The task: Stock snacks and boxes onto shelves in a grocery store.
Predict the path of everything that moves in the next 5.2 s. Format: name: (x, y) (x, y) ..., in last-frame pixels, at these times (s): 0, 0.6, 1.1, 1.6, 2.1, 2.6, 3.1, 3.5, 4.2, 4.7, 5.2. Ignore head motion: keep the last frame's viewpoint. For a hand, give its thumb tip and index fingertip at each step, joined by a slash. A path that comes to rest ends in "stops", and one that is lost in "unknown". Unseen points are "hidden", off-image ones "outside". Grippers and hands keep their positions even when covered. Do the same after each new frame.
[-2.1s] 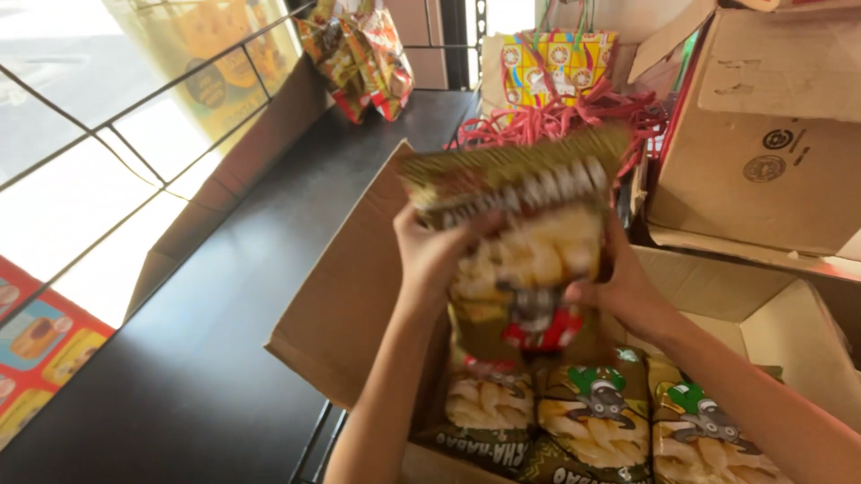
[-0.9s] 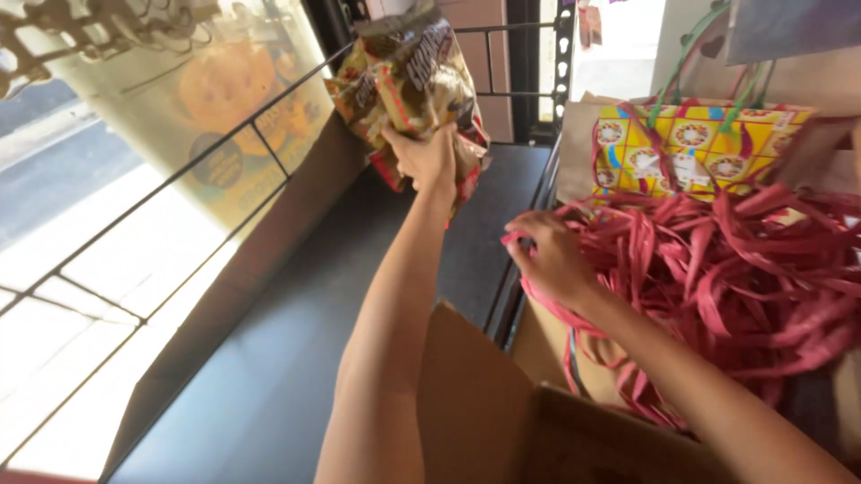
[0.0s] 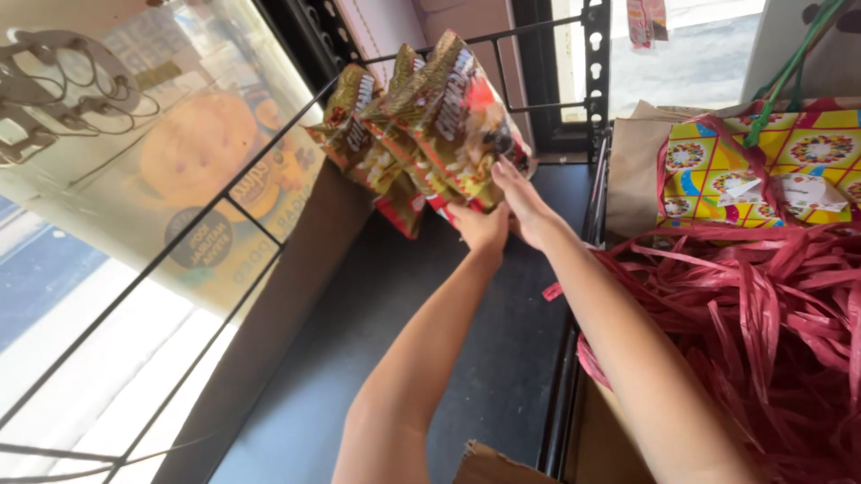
gold Chicha-rabao snack bag with red trim: (457, 128) (475, 129) outside stops
left hand: (510, 200)/(450, 199) (512, 214)/(510, 220) (623, 277)/(618, 245) outside outside outside outside outside outside outside outside
right hand: (497, 166)/(500, 157) (498, 191)/(501, 166) (692, 349)/(661, 322) outside outside outside outside outside outside outside outside

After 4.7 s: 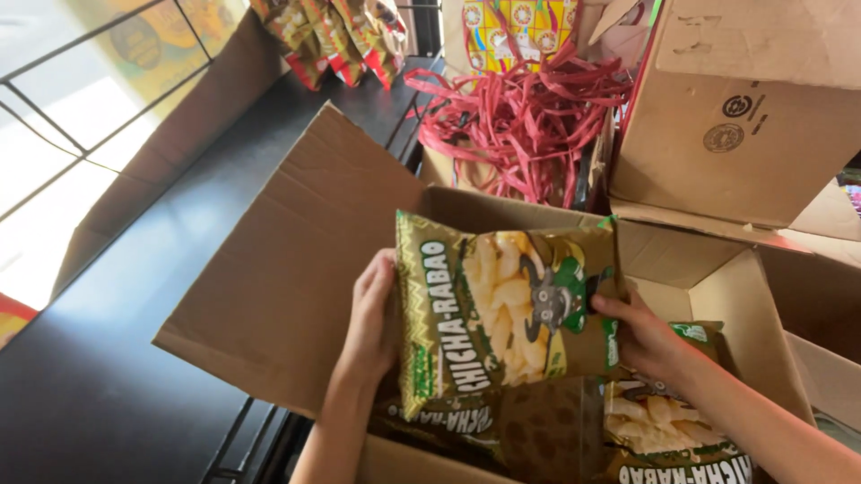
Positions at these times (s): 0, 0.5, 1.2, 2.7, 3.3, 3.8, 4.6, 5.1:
gold Chicha-rabao snack bag with green trim: (509, 309) (509, 249) (503, 298) outside outside outside outside outside
left hand: (378, 256)/(411, 253) (444, 311)/(456, 267) (466, 296)/(466, 276) (354, 43)/(315, 34) (376, 37)/(342, 12) (409, 63)/(375, 36) (397, 30)/(371, 29) (379, 34)/(359, 26)
right hand: (597, 298)/(588, 276) (608, 284)/(581, 276) (544, 323)/(539, 245) (435, 105)/(435, 89) (402, 54)/(400, 59) (408, 45)/(433, 43) (424, 35)/(443, 31) (400, 48)/(424, 42)

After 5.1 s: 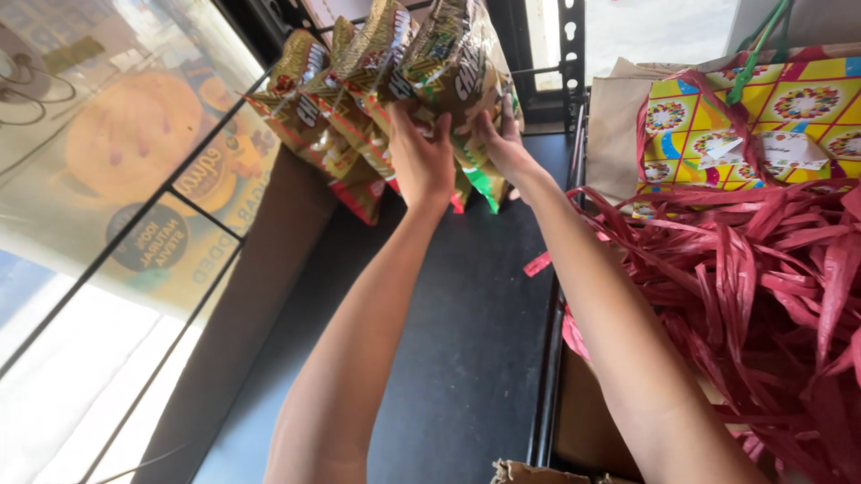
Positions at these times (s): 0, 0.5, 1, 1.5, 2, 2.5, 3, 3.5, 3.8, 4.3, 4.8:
gold Chicha-rabao snack bag with green trim: (457, 81) (457, 85) (419, 95) stops
left hand: (454, 114)/(419, 106) (455, 119)/(405, 69) (461, 139)/(458, 135) outside outside outside outside outside outside outside outside
right hand: (479, 114)/(511, 94) (475, 126)/(518, 80) (487, 186)/(496, 137) outside outside outside outside outside outside unknown

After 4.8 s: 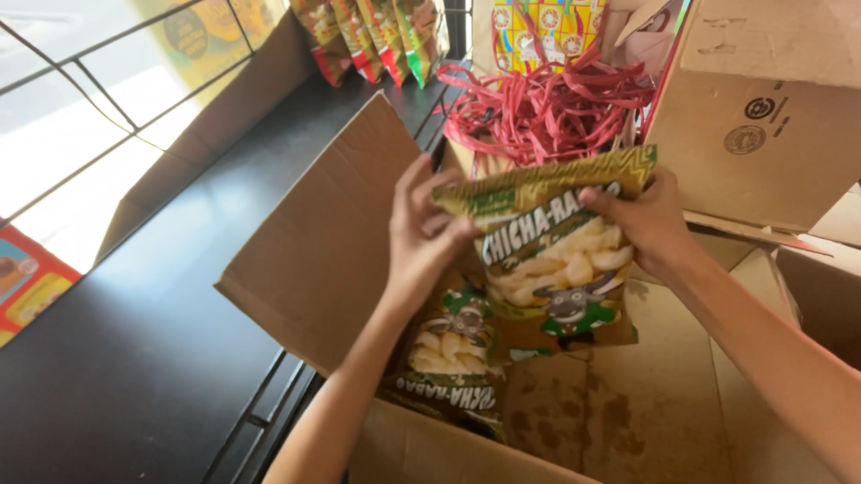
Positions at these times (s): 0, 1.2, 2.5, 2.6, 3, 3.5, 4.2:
gold Chicha-rabao snack bag with green trim: (554, 255) (402, 13) (437, 12) (436, 13) (437, 11) (439, 3) (419, 16)
left hand: (471, 223)/(440, 178) (426, 70)/(377, 41) (455, 61)/(425, 38) (454, 61)/(424, 39) (456, 67)/(422, 41) (452, 46)/(458, 1) (456, 69)/(457, 71)
right hand: (576, 202)/(580, 186) (446, 91)/(453, 68) (438, 91)/(446, 76) (438, 92)/(448, 76) (438, 93)/(445, 77) (445, 102)/(448, 81) (427, 108)/(432, 93)

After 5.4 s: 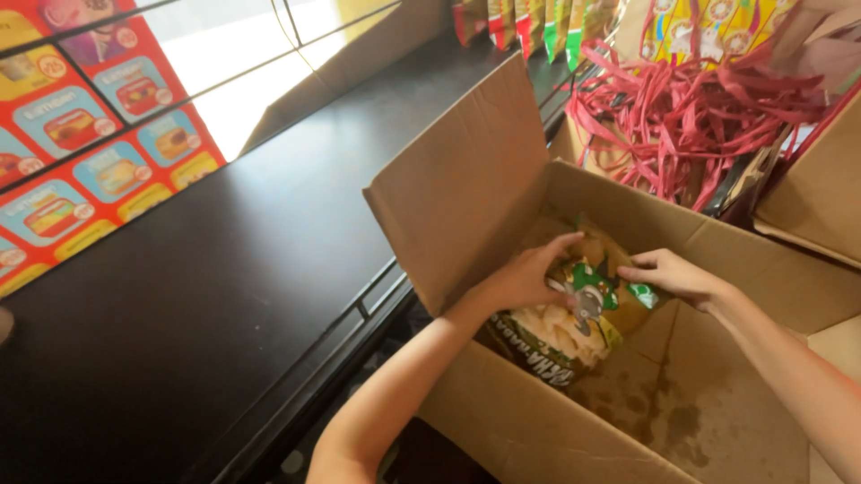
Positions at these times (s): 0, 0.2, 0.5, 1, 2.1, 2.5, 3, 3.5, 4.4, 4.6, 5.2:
gold Chicha-rabao snack bag with green trim: (572, 309) (622, 236) (638, 163) (588, 194) outside outside outside outside outside outside outside
left hand: (574, 312)/(584, 236) (563, 247)/(559, 198) (581, 240)/(541, 197) (480, 165)/(507, 152) outside outside (457, 34)/(415, 10) (428, 33)/(395, 21) (428, 64)/(400, 57) (427, 62)/(405, 55) (439, 46)/(406, 8)
right hand: (620, 270)/(618, 281) (699, 213)/(696, 219) (713, 224)/(700, 219) (643, 291)/(627, 277) (550, 104)/(544, 98) (494, 86)/(486, 86) (487, 97)/(483, 102) (477, 114)/(479, 117) stops

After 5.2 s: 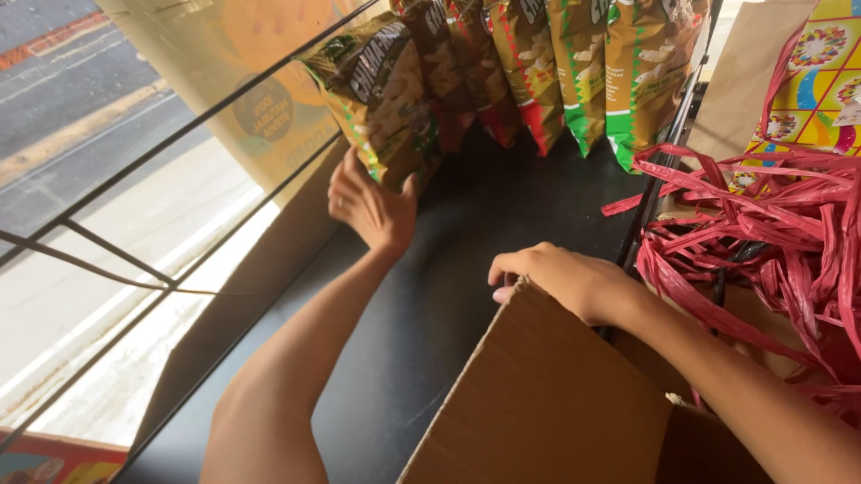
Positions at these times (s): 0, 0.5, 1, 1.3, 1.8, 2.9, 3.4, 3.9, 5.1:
gold Chicha-rabao snack bag with green trim: (379, 102) (372, 119) (377, 118) (378, 111) (400, 135) stops
open brown cardboard box with stained bottom: (605, 419) (605, 419) (605, 419) (605, 419) (605, 419) outside outside outside outside
left hand: (417, 179)/(358, 152) (401, 162)/(397, 76) (401, 193)/(419, 127) (390, 179)/(414, 126) (421, 162)/(459, 144) outside outside unknown
right hand: (492, 305)/(498, 289) (505, 311)/(502, 285) (500, 304)/(507, 287) (497, 307)/(501, 289) (505, 274)/(513, 269) outside outside outside unknown

